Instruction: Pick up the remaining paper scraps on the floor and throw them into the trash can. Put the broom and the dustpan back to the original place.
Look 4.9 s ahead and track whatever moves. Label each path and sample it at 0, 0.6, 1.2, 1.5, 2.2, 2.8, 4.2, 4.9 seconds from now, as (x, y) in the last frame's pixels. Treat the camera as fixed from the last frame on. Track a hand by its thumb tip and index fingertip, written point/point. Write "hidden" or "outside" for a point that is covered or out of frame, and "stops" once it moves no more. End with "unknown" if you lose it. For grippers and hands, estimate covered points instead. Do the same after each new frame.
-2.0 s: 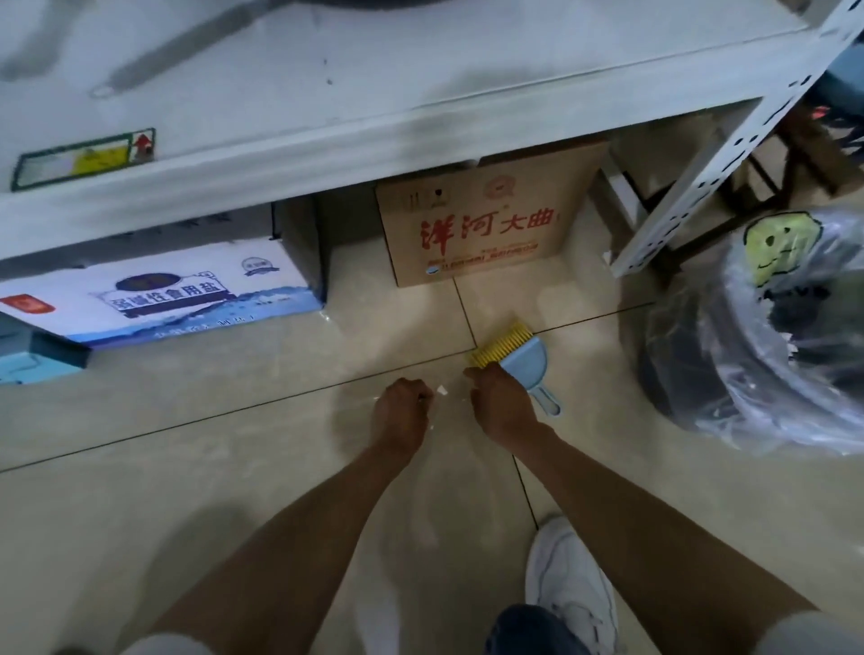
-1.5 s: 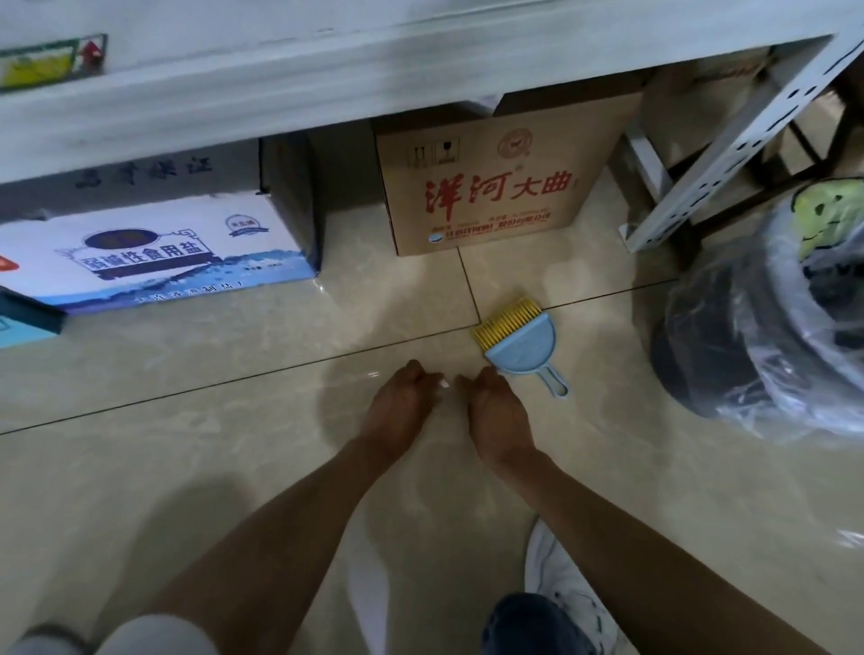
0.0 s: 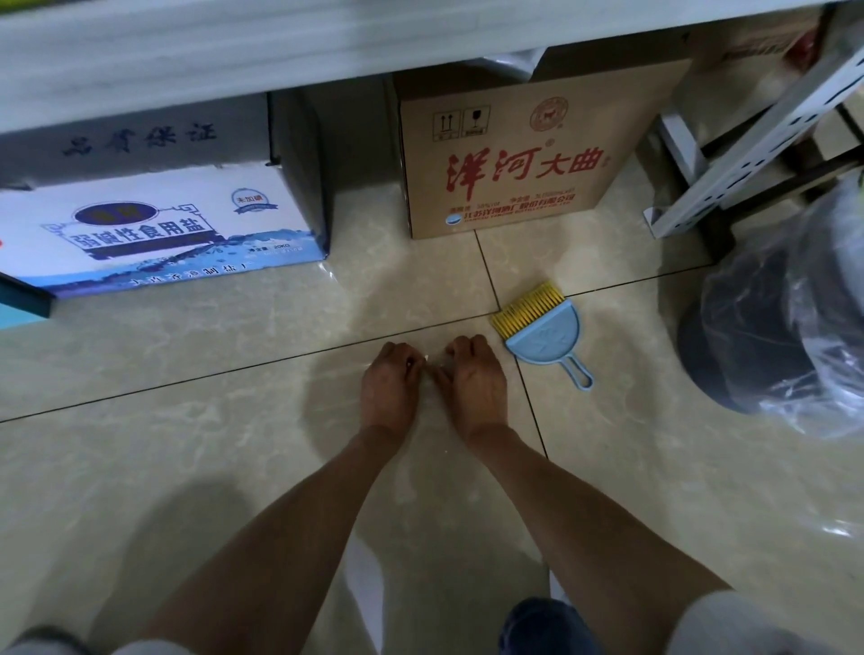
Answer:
small white paper scraps: (427, 358) (450, 366) (466, 363) hidden hidden hidden hidden hidden
left hand: (418, 363)/(420, 365) (446, 366)/(442, 371) (466, 365)/(455, 357) (451, 368)/(451, 365) (407, 362)/(405, 365) (425, 375)/(424, 377) outside outside
right hand: (433, 367)/(452, 359) (486, 380)/(497, 396) (512, 364)/(515, 371) (519, 359)/(519, 370) (459, 361)/(459, 360) (508, 388)/(500, 391) outside outside

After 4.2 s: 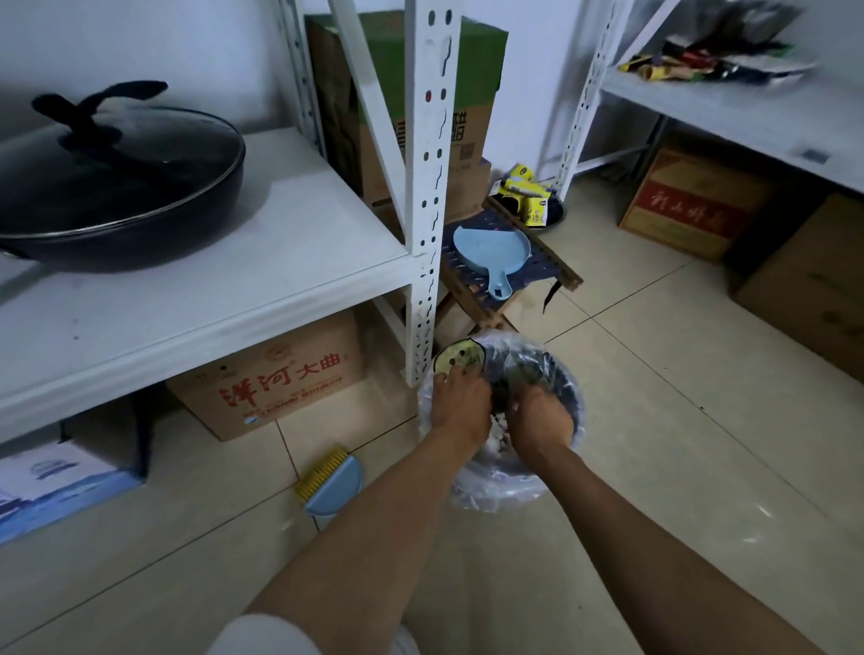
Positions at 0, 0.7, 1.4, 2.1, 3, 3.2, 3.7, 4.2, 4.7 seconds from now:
small blue hand broom with yellow bristles: (332, 482) (332, 482) (332, 482) (330, 477) (427, 348) (478, 290) (501, 229) (497, 247) (496, 249)
left hand: (478, 396)/(481, 386) (469, 373)/(467, 375) (335, 506)/(333, 510) (353, 505)/(354, 497) (426, 399)/(430, 398) (471, 335)/(476, 331) (503, 271)/(510, 265) (497, 274)/(500, 272) (487, 275)/(487, 266)
right hand: (526, 404)/(518, 405) (506, 388)/(500, 373) (368, 490)/(371, 481) (357, 493)/(364, 489) (442, 394)/(439, 392) (489, 334)/(485, 334) (516, 264)/(508, 258) (508, 270)/(503, 274) (505, 275)/(498, 279)

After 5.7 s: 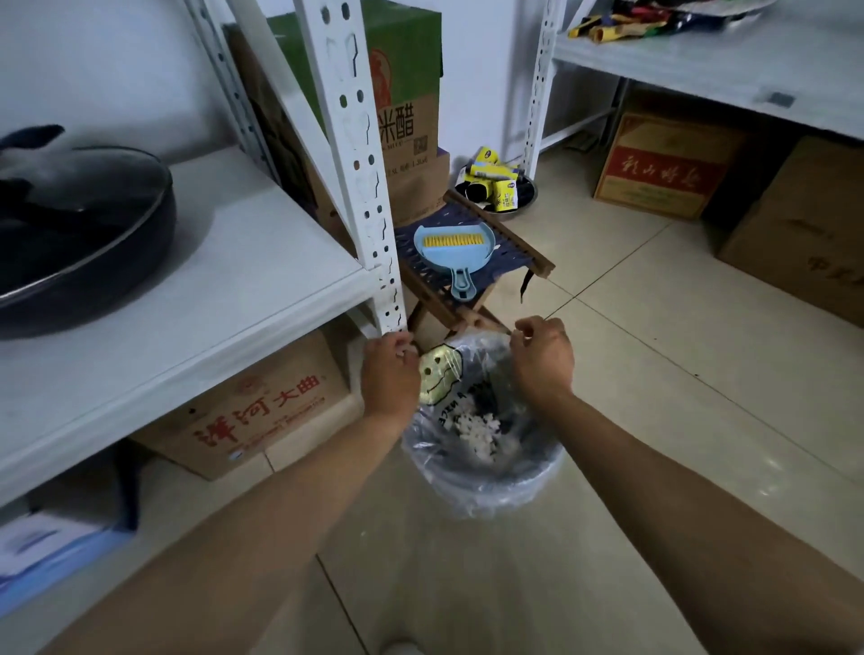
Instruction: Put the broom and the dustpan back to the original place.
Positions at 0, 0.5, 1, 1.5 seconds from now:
left hand: (409, 345)/(412, 337) (427, 450)/(420, 441) (412, 457)/(405, 442) (382, 440)/(385, 443)
right hand: (521, 327)/(521, 323) (556, 428)/(573, 422) (543, 440)/(561, 419) (544, 411)/(553, 383)

